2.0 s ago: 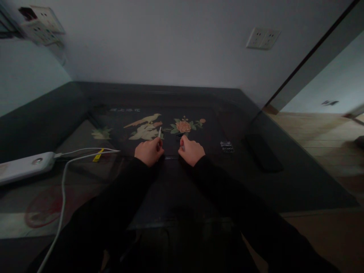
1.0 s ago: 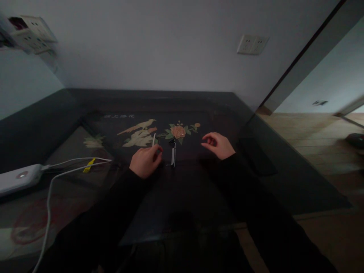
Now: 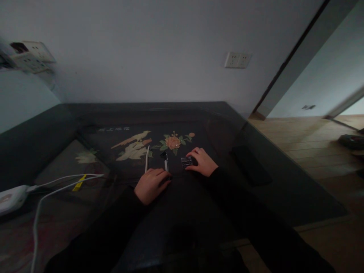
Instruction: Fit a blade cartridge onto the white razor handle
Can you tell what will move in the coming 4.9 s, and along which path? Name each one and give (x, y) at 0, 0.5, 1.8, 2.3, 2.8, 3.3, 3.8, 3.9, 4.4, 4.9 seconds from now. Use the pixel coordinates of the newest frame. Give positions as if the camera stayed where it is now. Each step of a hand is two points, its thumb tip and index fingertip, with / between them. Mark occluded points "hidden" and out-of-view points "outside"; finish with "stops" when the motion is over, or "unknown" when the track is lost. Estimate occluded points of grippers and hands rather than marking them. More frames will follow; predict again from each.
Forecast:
left hand: (169, 180)/(171, 177) (168, 180)/(171, 177) (168, 179)/(171, 175) (169, 178)/(172, 175) (180, 194)/(186, 194) (173, 180)/(173, 175) (167, 177)/(168, 174) (167, 177)/(167, 174) (167, 177)/(167, 174) (181, 196)/(178, 196)
right hand: (187, 168)/(187, 158) (187, 167)/(187, 156) (182, 167)/(184, 157) (183, 167)/(185, 155) (183, 167)/(185, 156) (183, 167)/(185, 156) (182, 167)/(184, 157) (182, 168)/(184, 157) (182, 167)/(184, 157) (188, 168)/(193, 170)

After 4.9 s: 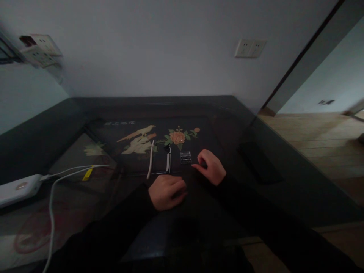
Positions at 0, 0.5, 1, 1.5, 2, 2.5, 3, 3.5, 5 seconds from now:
left hand: (185, 191)/(182, 191) (191, 213)/(181, 213) (191, 205)/(181, 208) (189, 197)/(181, 202) (189, 195)/(181, 200) (189, 195)/(182, 200) (189, 194)/(181, 199) (189, 192)/(181, 198) (188, 192)/(180, 198)
right hand: (192, 164)/(197, 165) (190, 193)/(197, 200) (193, 194)/(198, 200) (192, 192)/(198, 198) stops

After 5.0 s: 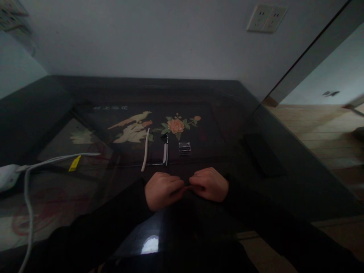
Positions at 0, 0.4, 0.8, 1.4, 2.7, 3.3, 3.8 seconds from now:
black and silver razor handle: (166, 152) (166, 152) (166, 152) (167, 151) (189, 167) (187, 162) (186, 161)
left hand: (187, 187)/(178, 193) (186, 186)/(178, 192) (182, 176)/(174, 182) (167, 146)/(161, 149) (196, 172)/(186, 168) (191, 164)/(189, 159) (191, 166)/(190, 154)
right hand: (190, 187)/(198, 191) (190, 187)/(198, 191) (190, 184)/(200, 186) (191, 184)/(201, 187) (196, 158)/(196, 156) (198, 159)/(195, 152) (196, 160)/(196, 150)

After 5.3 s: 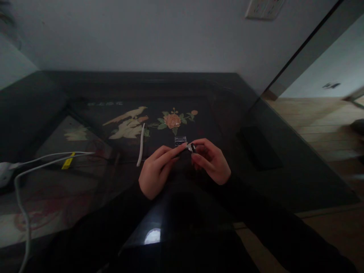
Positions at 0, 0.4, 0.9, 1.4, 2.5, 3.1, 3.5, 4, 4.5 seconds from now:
black and silver razor handle: (180, 152) (175, 148) (157, 138) (156, 144) (159, 149) (159, 142) stops
blade cartridge with green strip: (193, 148) (194, 147) (192, 148) (189, 151) (187, 152) (185, 155) (184, 157) stops
left hand: (175, 157)/(186, 144) (174, 154)/(180, 140) (161, 137)/(164, 136) (159, 140)/(156, 134) (161, 142)/(161, 138) (180, 164)/(185, 160) (181, 161)/(183, 157) (182, 161)/(180, 157) (183, 163)/(180, 154)
right hand: (190, 156)/(190, 147) (190, 155)/(191, 146) (188, 156)/(189, 147) (185, 159)/(186, 151) (183, 161)/(184, 152) (177, 168)/(179, 159) (178, 170)/(179, 158) (182, 163)/(184, 162) (184, 160)/(186, 163)

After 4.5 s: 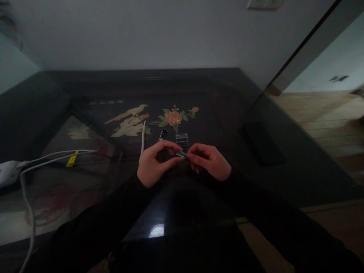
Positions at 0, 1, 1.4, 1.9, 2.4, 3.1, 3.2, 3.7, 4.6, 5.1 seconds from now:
white slim handle: (143, 141) (143, 141) (143, 141) (143, 141) (143, 141) (143, 141) (143, 141) (143, 140) (185, 144) (188, 149)
blade cartridge with green strip: (182, 154) (183, 159) (184, 162) (183, 162) (184, 161) (186, 158) (188, 153) (193, 148) (202, 133) (204, 134)
left hand: (184, 158)/(181, 150) (184, 161)/(182, 157) (187, 165)/(185, 160) (186, 164)/(184, 160) (186, 164)/(184, 158) (179, 155)/(179, 148) (162, 137)/(163, 131) (146, 139)/(141, 141) (185, 159)/(182, 141) (187, 165)/(188, 144)
right hand: (185, 155)/(187, 158) (191, 161)/(175, 163) (192, 164)/(177, 164) (192, 165)/(174, 163) (190, 163)/(175, 161) (193, 160)/(177, 157) (194, 155)/(179, 152) (198, 151)/(184, 146) (207, 134)/(196, 133) (207, 133)/(196, 134)

